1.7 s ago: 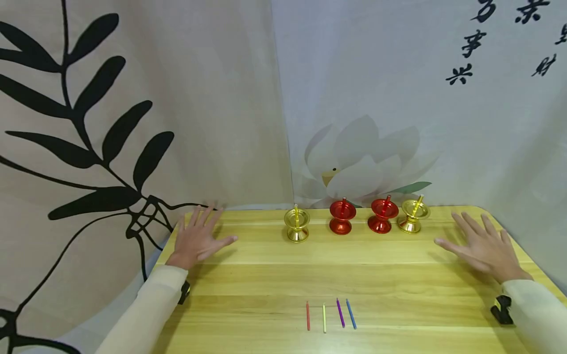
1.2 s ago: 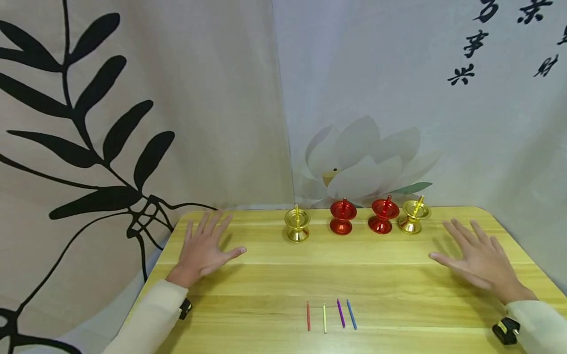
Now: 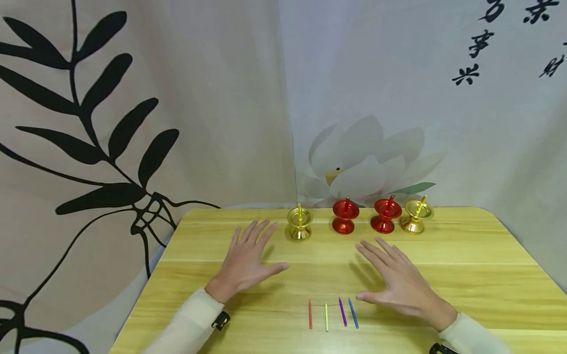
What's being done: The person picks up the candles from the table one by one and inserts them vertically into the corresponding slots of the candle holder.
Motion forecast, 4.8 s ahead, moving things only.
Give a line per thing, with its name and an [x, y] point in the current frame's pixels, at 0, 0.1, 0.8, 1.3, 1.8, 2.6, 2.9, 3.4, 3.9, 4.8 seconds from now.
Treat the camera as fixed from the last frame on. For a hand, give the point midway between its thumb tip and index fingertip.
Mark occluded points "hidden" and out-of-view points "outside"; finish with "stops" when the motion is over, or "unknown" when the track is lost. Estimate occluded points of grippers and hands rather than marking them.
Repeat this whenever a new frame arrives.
gold candle holder: [299, 222] [299, 222] [299, 222] [300, 220] [299, 221] [298, 224] [297, 228] [295, 234] [294, 239] [290, 246]
thin red candle: [310, 315] [310, 315] [310, 315] [310, 312] [310, 313] [308, 310] [305, 312] [302, 314] [301, 297] [296, 238]
left hand: [277, 242] [279, 240] [289, 221] [293, 218] [296, 217] [295, 219] [294, 222] [292, 228] [292, 234] [290, 240]
right hand: [350, 269] [343, 272] [307, 312] [302, 317] [304, 319] [305, 316] [305, 316] [306, 319] [302, 300] [292, 242]

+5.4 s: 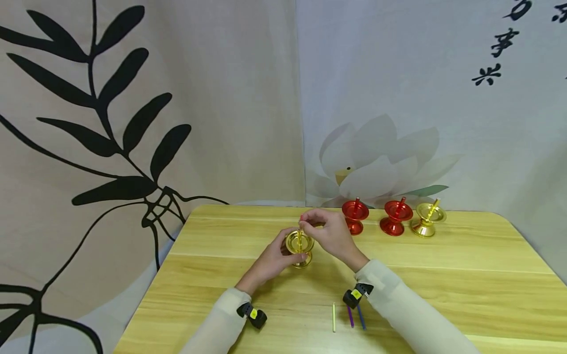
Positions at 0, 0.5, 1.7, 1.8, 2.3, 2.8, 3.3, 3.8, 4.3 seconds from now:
gold candle holder: [300, 247] [300, 248] [300, 248] [300, 248] [300, 247] [295, 247] [286, 245] [278, 244] [277, 243]
thin red candle: [300, 224] [299, 225] [301, 226] [301, 225] [303, 229] [283, 224] stops
left hand: [298, 240] [297, 241] [298, 241] [297, 241] [297, 241] [292, 240] [282, 239] [273, 239] [280, 274]
right hand: [295, 223] [294, 224] [293, 225] [293, 225] [293, 226] [300, 229] [326, 252] [334, 295] [329, 320]

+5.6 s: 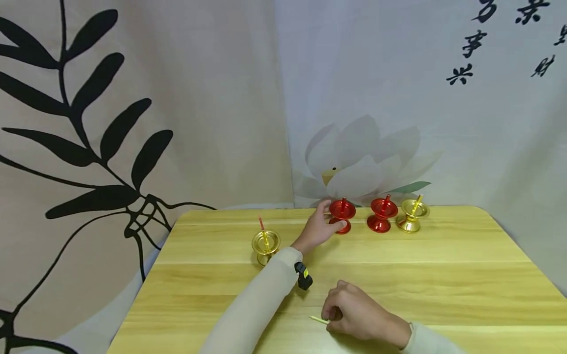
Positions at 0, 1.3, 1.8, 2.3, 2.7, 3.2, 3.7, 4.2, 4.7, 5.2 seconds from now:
red candle holder: [342, 215] [334, 223] [329, 229] [321, 235] [315, 239] [309, 245] stops
thin yellow candle: [320, 320] [325, 315] [327, 291] [326, 266] [326, 251] [319, 229] [311, 219] [310, 221] [308, 222] [305, 222]
left hand: [332, 210] [330, 215] [325, 221] [318, 228] [312, 233] [306, 238] stops
right hand: [320, 325] [330, 321] [328, 298] [327, 276] [322, 257] [314, 233] [305, 224] [305, 226] [303, 228] [325, 236]

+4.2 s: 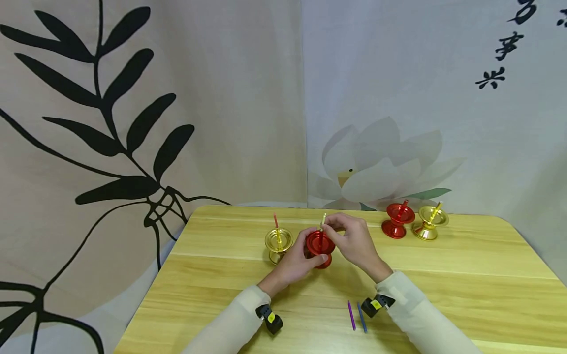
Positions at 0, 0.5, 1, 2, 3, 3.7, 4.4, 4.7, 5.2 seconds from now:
red candle holder: [398, 219] [398, 219] [398, 219] [397, 218] [392, 220] [386, 231] [377, 240] [372, 241] [371, 245]
thin purple candle: [352, 316] [352, 316] [352, 316] [352, 316] [351, 311] [346, 305] [350, 286] [357, 267] [364, 234]
left hand: [317, 240] [317, 241] [315, 240] [315, 276] [344, 315] [336, 308] [340, 289] [349, 268] [358, 237]
right hand: [318, 226] [317, 228] [338, 238] [398, 213] [386, 211] [381, 223] [372, 232] [367, 234] [360, 238]

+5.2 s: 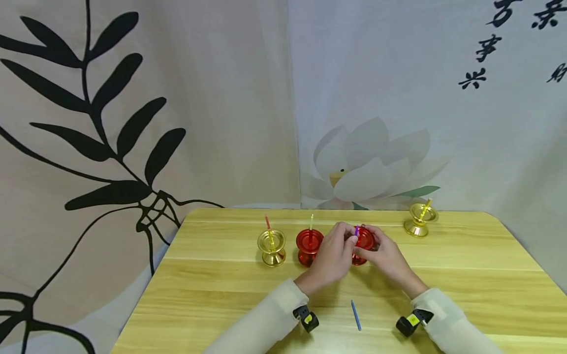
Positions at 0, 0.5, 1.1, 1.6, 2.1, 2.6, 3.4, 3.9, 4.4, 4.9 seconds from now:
red candle holder: [363, 243] [357, 246] [356, 247] [357, 247] [357, 247] [355, 245] [351, 247] stops
thin purple candle: [356, 233] [356, 219] [357, 219] stops
left hand: [351, 235] [350, 220] [352, 220] [352, 222] [351, 222] [347, 236] [355, 318] [351, 317] [347, 311] [346, 309]
right hand: [352, 237] [346, 239] [345, 239] [345, 240] [345, 239] [347, 241] [420, 229] [424, 212] [415, 210] [413, 216]

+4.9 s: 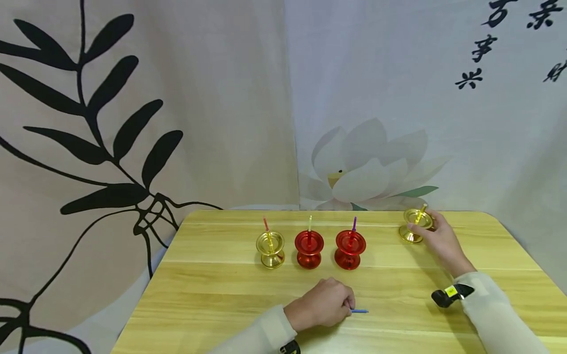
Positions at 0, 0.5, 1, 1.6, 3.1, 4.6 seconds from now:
gold candle holder: [415, 225] [411, 230] [405, 235] [397, 243] [393, 254] [393, 254]
thin blue candle: [359, 311] [357, 305] [363, 298] [375, 273] [393, 223] [395, 226]
left hand: [345, 310] [345, 306] [351, 301] [367, 279] [386, 225] [388, 227]
right hand: [412, 216] [408, 222] [402, 228] [392, 235] [380, 245] [381, 244]

